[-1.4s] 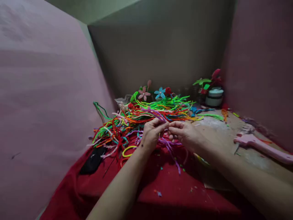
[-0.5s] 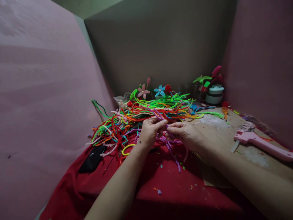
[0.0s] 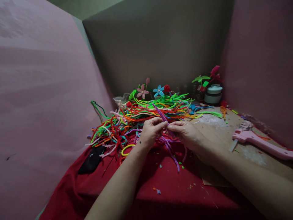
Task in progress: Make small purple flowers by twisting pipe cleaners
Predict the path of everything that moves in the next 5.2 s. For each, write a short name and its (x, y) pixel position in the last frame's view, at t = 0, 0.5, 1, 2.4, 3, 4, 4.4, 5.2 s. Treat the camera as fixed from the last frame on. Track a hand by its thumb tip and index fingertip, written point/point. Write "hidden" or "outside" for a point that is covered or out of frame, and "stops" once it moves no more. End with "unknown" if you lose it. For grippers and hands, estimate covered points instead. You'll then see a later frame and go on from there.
purple pipe cleaner: (163, 118) (164, 117) (170, 112) (167, 121) (162, 131) (168, 124) (165, 120) (167, 125)
left hand: (170, 123)/(166, 125) (170, 122)/(165, 126) (177, 131)/(175, 132) (167, 125)/(170, 126) (166, 137)/(163, 138) (170, 129)/(165, 134) (164, 124)/(162, 127) (164, 132)/(163, 136)
right hand: (167, 127)/(168, 130) (168, 126)/(169, 128) (170, 121)/(171, 123) (170, 130)/(171, 133) (167, 135)/(168, 141) (168, 132)/(168, 139) (165, 130)/(167, 136) (168, 130)/(164, 129)

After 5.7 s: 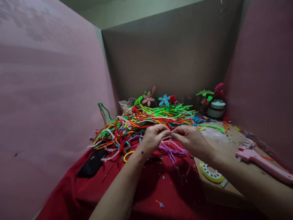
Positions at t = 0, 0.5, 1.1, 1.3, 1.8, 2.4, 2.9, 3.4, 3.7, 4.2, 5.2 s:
left hand: (170, 132)/(171, 136) (167, 131)/(168, 132) (167, 135)/(167, 137) (168, 135)/(167, 137) (168, 132)/(167, 134) (169, 133)/(168, 136) (172, 133)/(168, 137) (172, 132)/(169, 133) (175, 136)/(170, 138) (174, 138)/(169, 141) (176, 138)/(182, 138)
right hand: (171, 135)/(170, 141) (165, 134)/(167, 141) (166, 139)/(168, 142) (166, 138)/(167, 143) (166, 138)/(168, 143) (164, 142)/(169, 147) (165, 139)/(167, 144) (167, 138)/(167, 141) (170, 132)/(171, 135) (170, 132)/(170, 134) (175, 128)/(176, 128)

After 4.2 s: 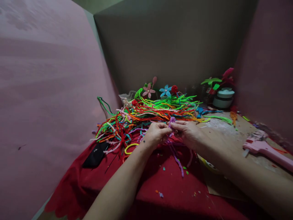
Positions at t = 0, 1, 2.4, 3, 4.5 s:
left hand: (175, 130)/(170, 133) (176, 130)/(183, 130) (173, 132)/(175, 135) (173, 133)/(176, 136) (177, 130)/(175, 134)
right hand: (170, 124)/(171, 126) (176, 119)/(177, 120) (173, 123)/(173, 127) (173, 124)/(172, 127) (173, 121)/(170, 123)

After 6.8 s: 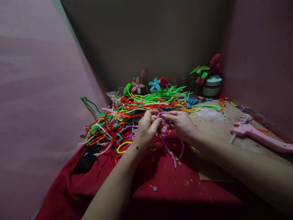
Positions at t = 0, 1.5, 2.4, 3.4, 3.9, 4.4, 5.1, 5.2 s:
purple pipe cleaner: (163, 117) (164, 122) (164, 123) (161, 114) (163, 115) (162, 116) (166, 122) (165, 122)
left hand: (163, 120)/(160, 115) (166, 131)/(166, 126) (166, 123)/(163, 125) (164, 121)/(160, 121) (165, 123)/(164, 120) (163, 122)/(165, 120) (164, 126)/(165, 127) (163, 127)/(164, 127)
right hand: (162, 116)/(161, 117) (163, 115)/(164, 118) (163, 114)/(165, 117) (164, 115)/(167, 116) (160, 120)/(164, 122) (163, 117)/(164, 122) (163, 114)/(165, 119) (162, 114)/(165, 120)

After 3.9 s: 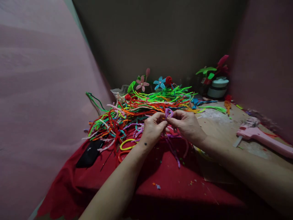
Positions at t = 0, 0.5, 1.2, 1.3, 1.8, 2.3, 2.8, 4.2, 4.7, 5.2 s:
purple pipe cleaner: (169, 114) (167, 114) (171, 120) (171, 121) (171, 123) (171, 123) (172, 123) (168, 116) stops
left hand: (170, 122)/(170, 118) (169, 121)/(170, 119) (169, 125)/(170, 126) (168, 126)/(169, 126) (164, 126)/(170, 128) (165, 127)/(170, 129) (173, 129)/(172, 131) (166, 121)/(166, 124) (166, 121)/(168, 123) (170, 121)/(168, 119)
right hand: (166, 118)/(169, 121) (169, 116)/(169, 121) (169, 113)/(170, 118) (169, 113)/(170, 118) (168, 115)/(171, 120) (168, 116)/(170, 119) (168, 115)/(169, 117) (170, 121)/(171, 123) (169, 121)/(171, 123) (167, 119)/(169, 122)

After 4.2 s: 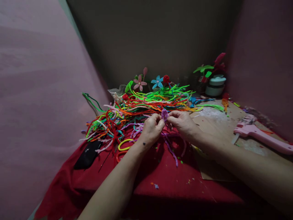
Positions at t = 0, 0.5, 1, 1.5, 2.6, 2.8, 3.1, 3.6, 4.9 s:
purple pipe cleaner: (165, 116) (165, 116) (164, 116) (162, 119) (162, 122) (163, 123) (163, 123) (164, 122) (160, 121)
left hand: (163, 120)/(164, 123) (163, 120)/(165, 123) (167, 121)/(165, 119) (165, 116)/(162, 119) (160, 120)/(160, 123) (160, 122)/(159, 125) (159, 121)/(161, 125) (158, 125)/(164, 128) (161, 132)/(159, 131)
right hand: (167, 120)/(168, 122) (167, 120)/(168, 122) (164, 119)/(166, 121) (163, 121)/(166, 125) (161, 126)/(162, 127) (160, 127)/(162, 126) (162, 128)/(162, 124) (163, 131)/(162, 123) (159, 126)/(161, 122)

